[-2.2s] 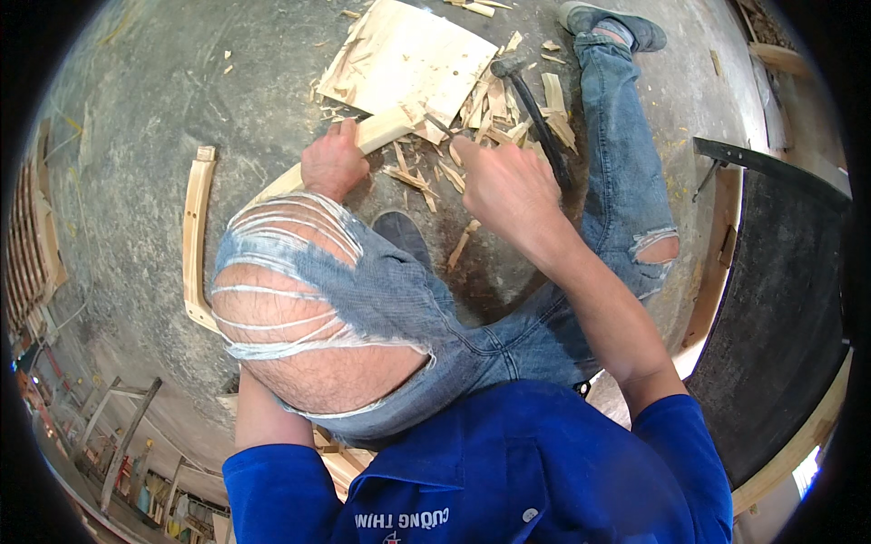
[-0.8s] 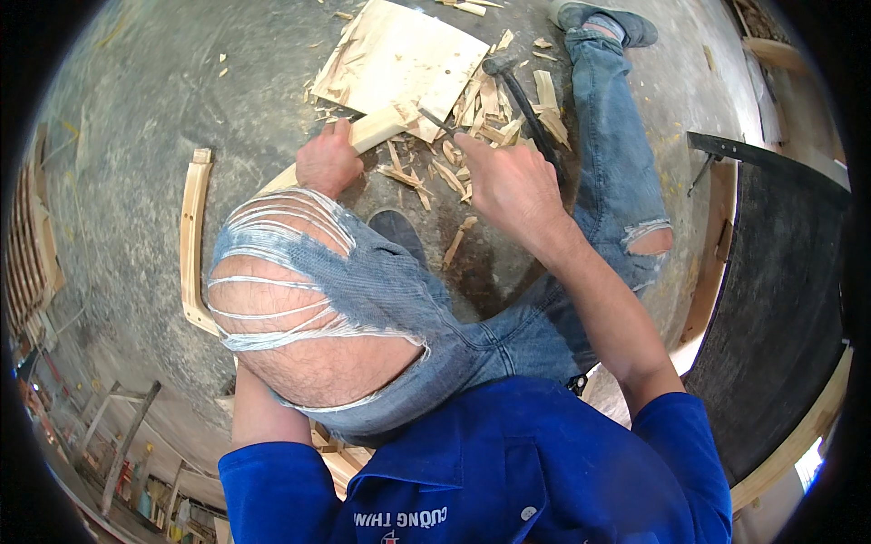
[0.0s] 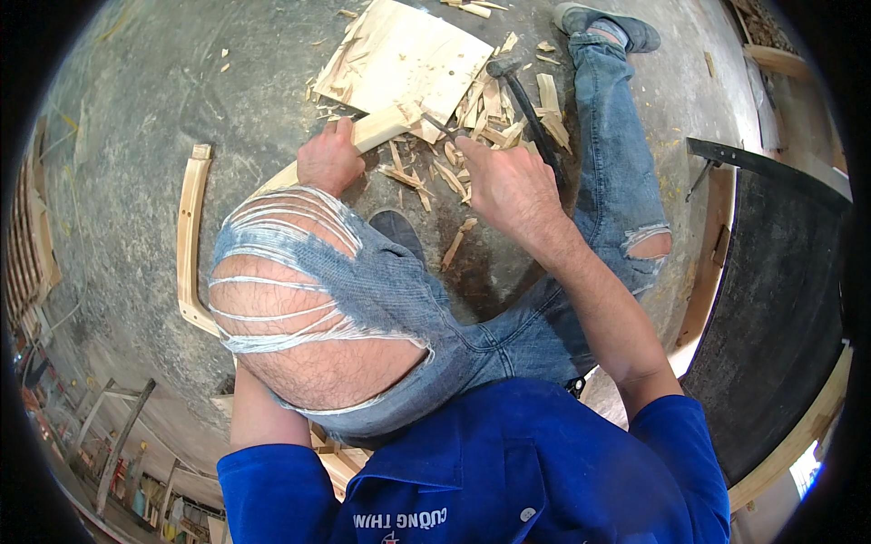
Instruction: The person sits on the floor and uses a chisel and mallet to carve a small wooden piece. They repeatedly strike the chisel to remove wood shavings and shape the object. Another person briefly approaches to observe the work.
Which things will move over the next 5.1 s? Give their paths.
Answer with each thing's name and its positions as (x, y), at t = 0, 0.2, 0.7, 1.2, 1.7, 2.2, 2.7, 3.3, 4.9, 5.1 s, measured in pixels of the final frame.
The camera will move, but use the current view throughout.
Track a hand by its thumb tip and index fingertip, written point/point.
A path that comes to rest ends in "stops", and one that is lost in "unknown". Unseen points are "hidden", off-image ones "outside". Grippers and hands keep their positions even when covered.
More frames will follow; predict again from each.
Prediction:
narrow metal chisel: (446, 131) (450, 131) (451, 119) (441, 132) (427, 134) (430, 138) (427, 129) (430, 128) (429, 135) (427, 126)
left hand: (349, 154)/(346, 131) (351, 153)/(349, 128) (363, 148)/(363, 126) (350, 153)/(347, 131) (347, 153)/(344, 129) (345, 154)/(341, 130) (349, 156)/(345, 131) (351, 153)/(350, 127) (346, 158)/(343, 133) (346, 157)/(342, 131)
right hand: (488, 174)/(472, 146) (489, 170)/(473, 148) (477, 157)/(467, 139) (479, 166)/(462, 145) (462, 180)/(458, 166) (457, 181)/(455, 167) (456, 175)/(448, 159) (452, 172)/(450, 162) (454, 184)/(452, 168) (450, 166)/(449, 154)

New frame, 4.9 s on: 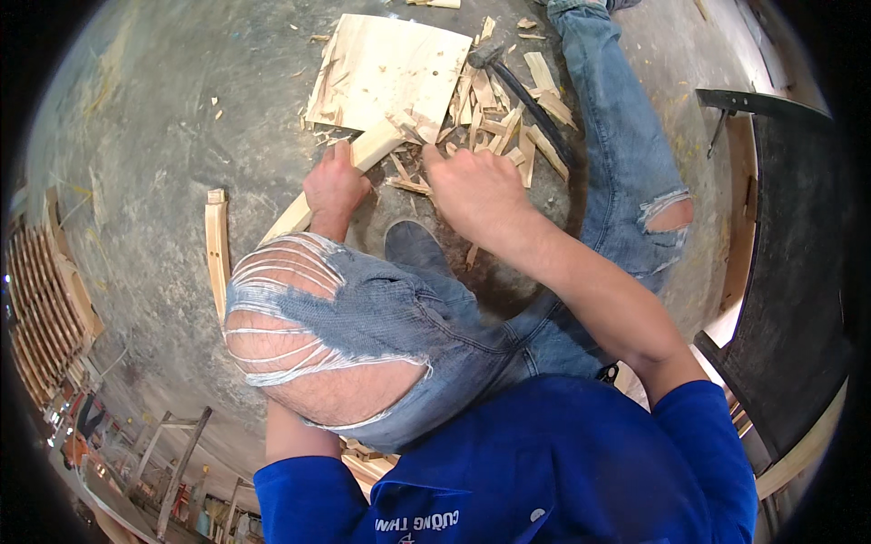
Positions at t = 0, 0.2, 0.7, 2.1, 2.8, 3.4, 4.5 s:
narrow metal chisel: (421, 141) (417, 133) (413, 132) (437, 138) (439, 137) (440, 131) (436, 138)
right hand: (454, 186)/(451, 169) (448, 169)/(446, 155) (442, 172)/(441, 152) (481, 183)/(464, 148) stops

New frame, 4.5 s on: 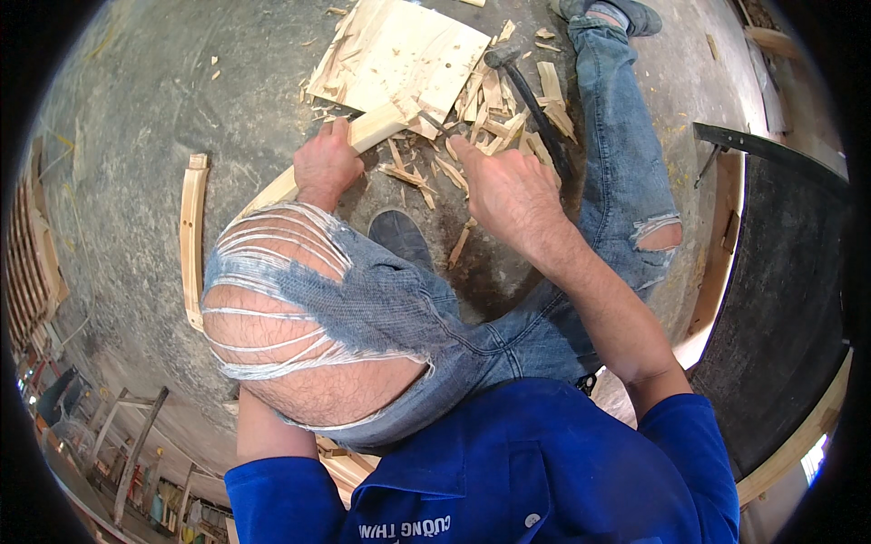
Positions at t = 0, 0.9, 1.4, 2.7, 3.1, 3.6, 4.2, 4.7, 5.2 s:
narrow metal chisel: (444, 131) (438, 127) (449, 125) (442, 130) (439, 125) (446, 129) (445, 129) (441, 126) (468, 107)
right hand: (488, 183)/(473, 151) (475, 175)/(465, 148) (490, 177)/(476, 145) (478, 175)/(468, 151) (481, 175)/(469, 153) (491, 176)/(469, 143) (488, 177)/(470, 148) (473, 169)/(472, 160) (498, 148)/(482, 120)

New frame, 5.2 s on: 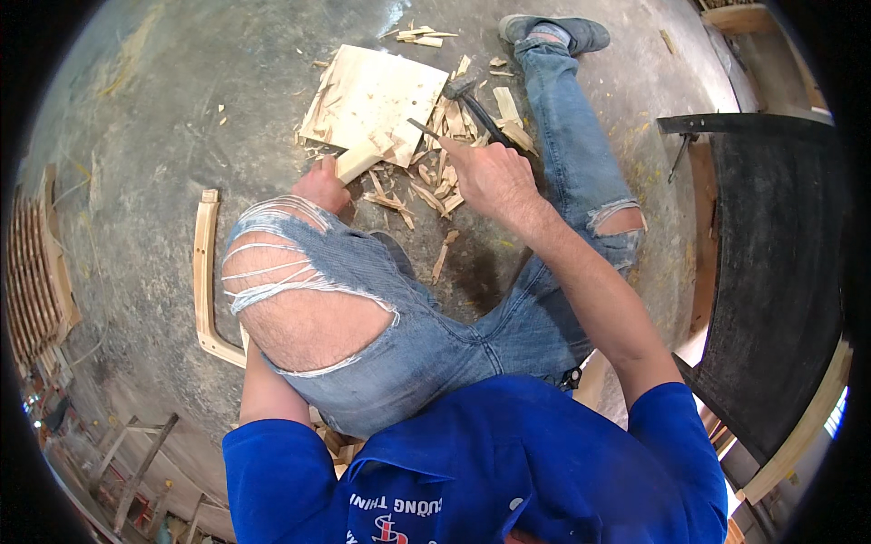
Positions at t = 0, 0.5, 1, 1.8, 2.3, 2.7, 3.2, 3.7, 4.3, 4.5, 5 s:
narrow metal chisel: (434, 135) (420, 158) (407, 148) (414, 152) (410, 159) (402, 158) (402, 154) (397, 154) (407, 150) (401, 156) (411, 167)
left hand: (336, 188)/(330, 170) (343, 187)/(340, 167) (345, 185)/(341, 164) (346, 188)/(341, 167) (343, 188)/(334, 169) (344, 191)/(334, 168) (345, 190)/(340, 170) (343, 190)/(338, 169) (353, 187)/(349, 163) (339, 192)/(333, 169) (343, 191)/(337, 169)
right hand: (462, 166)/(448, 145) (455, 191)/(441, 172) (434, 184)/(429, 173) (447, 185)/(441, 172) (438, 192)/(431, 179) (435, 193)/(425, 174) (434, 187)/(425, 169) (429, 192)/(421, 175) (430, 182)/(422, 168) (430, 188)/(417, 170) (446, 207)/(427, 174)

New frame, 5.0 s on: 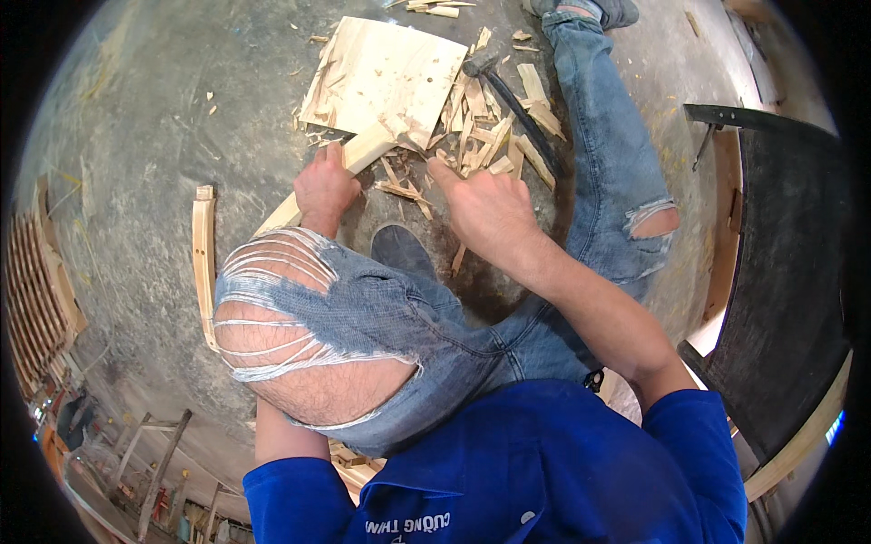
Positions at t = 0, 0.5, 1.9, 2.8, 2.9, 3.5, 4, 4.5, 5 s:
narrow metal chisel: (423, 155) (416, 150) (420, 154) (413, 154) (416, 144) (407, 143) (407, 139) (415, 139) (408, 135)
right hand: (466, 201)/(442, 162) (450, 185)/(446, 173) (450, 197)/(436, 164) (443, 188)/(432, 168) (449, 184)/(436, 163) (436, 183)/(432, 167) (436, 176)/(431, 160) (449, 189)/(441, 173) (437, 175)/(434, 158)

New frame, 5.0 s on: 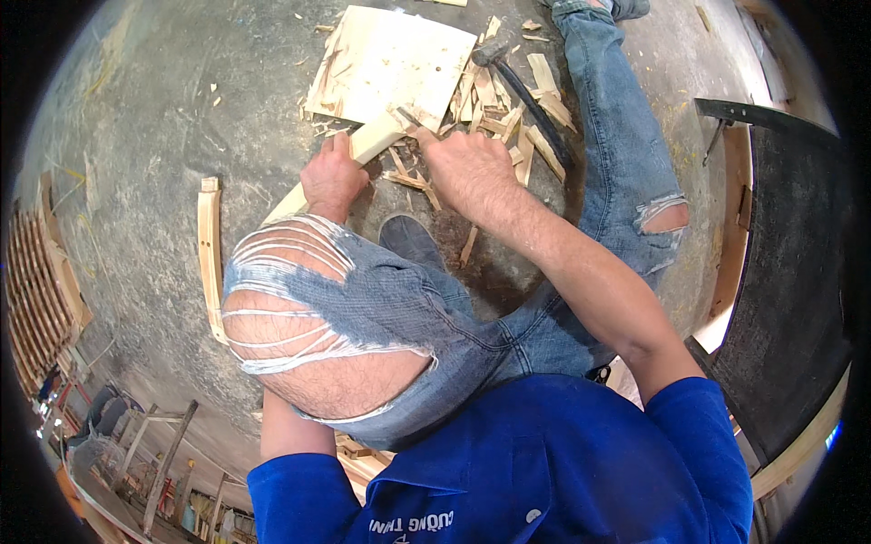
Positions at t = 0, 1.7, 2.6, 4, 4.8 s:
curved wooden piece: (366, 141) (345, 148) (334, 154) stops
narrow metal chisel: (416, 125) (437, 129) (447, 130) (444, 133) (424, 133)
left hand: (353, 167)/(344, 144) (335, 171)/(331, 148) (328, 171)/(324, 154) stops
right hand: (446, 166)/(443, 148) (468, 163)/(445, 135) (474, 164)/(451, 148) (468, 164)/(450, 148) (448, 179)/(425, 155)

